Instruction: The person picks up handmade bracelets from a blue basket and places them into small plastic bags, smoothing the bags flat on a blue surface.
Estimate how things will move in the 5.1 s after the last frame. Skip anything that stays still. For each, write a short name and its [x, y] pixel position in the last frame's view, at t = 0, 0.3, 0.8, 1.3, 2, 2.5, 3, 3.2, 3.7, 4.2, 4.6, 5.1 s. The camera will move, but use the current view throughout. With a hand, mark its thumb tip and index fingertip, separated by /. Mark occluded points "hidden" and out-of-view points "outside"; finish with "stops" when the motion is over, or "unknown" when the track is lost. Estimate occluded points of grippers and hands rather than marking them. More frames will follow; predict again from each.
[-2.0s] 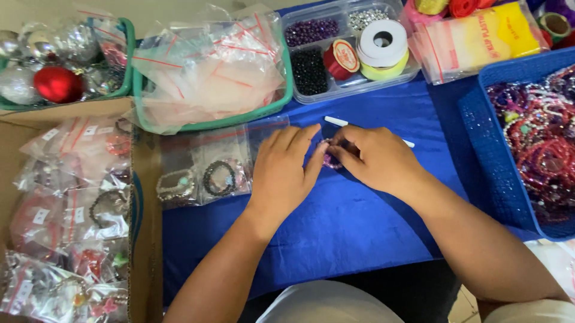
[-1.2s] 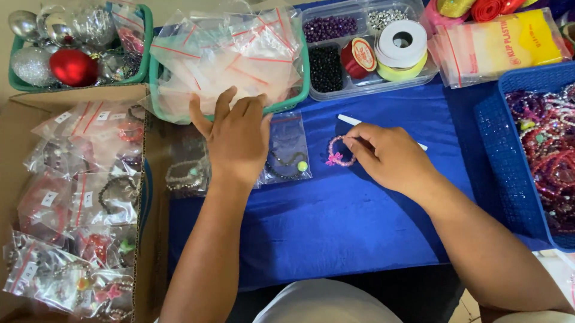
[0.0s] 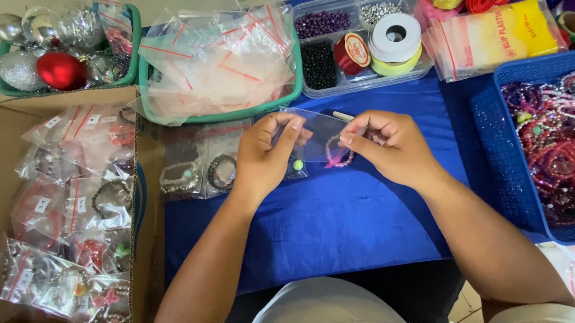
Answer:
small clear zip bag: [316, 136] [315, 136] [316, 132] [331, 138] [337, 141] [329, 155] [310, 173] [313, 169] [312, 167] [304, 161] [308, 163] [317, 165]
left hand: [298, 122]/[302, 122] [290, 119]/[298, 121] [293, 115]/[263, 92] [341, 166]/[332, 144] [315, 145]/[317, 114] [325, 154]/[318, 148] [311, 150]/[314, 147] [320, 155]/[311, 136] [330, 193]/[322, 133] [322, 193]/[306, 129] [327, 189]/[309, 132] [338, 191]/[319, 134]
right hand: [347, 140]/[345, 138] [349, 131]/[339, 133] [352, 131]/[347, 131] [341, 152]/[342, 151] [349, 145]/[343, 138] [346, 150]/[348, 146] [341, 160]/[327, 144] [337, 168]/[322, 145] [334, 186]/[324, 150] [343, 180]/[339, 130] [343, 163]/[346, 144] [343, 167]/[339, 144]

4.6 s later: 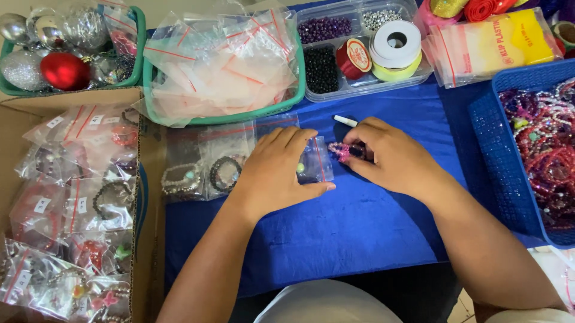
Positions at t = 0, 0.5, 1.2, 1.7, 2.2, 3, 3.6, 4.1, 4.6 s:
pink beaded bracelet with charm: [346, 151] [342, 154] [329, 162] [329, 162] [332, 175] [327, 181] [341, 174] [344, 183] [343, 180]
small clear zip bag: [310, 162] [319, 165] [323, 166] [327, 167] [331, 192] [329, 184] [345, 167] stops
left hand: [328, 189]/[311, 132] [339, 191]/[321, 134] [344, 187]/[324, 126] [346, 183]/[326, 128] [331, 167]/[335, 161] [329, 164]/[331, 157] [323, 155]/[327, 140] [335, 174]/[333, 149] [335, 167]/[327, 144]
right hand: [345, 163]/[347, 144] [345, 167]/[341, 144] [348, 162]/[334, 142] [345, 159]/[341, 133] [348, 157]/[343, 137] [346, 162]/[336, 132] [356, 148]/[353, 126] [347, 167]/[340, 140] [348, 160]/[334, 140]

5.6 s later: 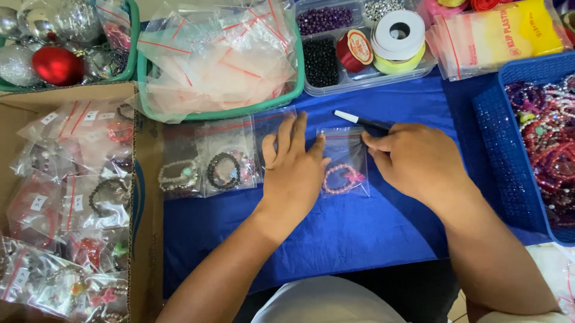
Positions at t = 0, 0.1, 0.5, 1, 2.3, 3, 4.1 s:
pink beaded bracelet with charm: [341, 179] [339, 178] [341, 173] [327, 156] hidden hidden hidden
small clear zip bag: [343, 163] [342, 163] [341, 160] [328, 141] [276, 145] stops
left hand: [326, 162]/[319, 137] [323, 166]/[316, 138] [326, 163]/[314, 138] [271, 120]/[268, 118] [329, 178]/[287, 124] [333, 183]/[288, 126] [347, 172]/[320, 125]
right hand: [369, 148]/[368, 144] [372, 144]/[370, 141] [346, 163]/[348, 145] [339, 153]/[338, 133] [322, 159]/[317, 145] [323, 159]/[318, 145] [339, 150]/[333, 141]

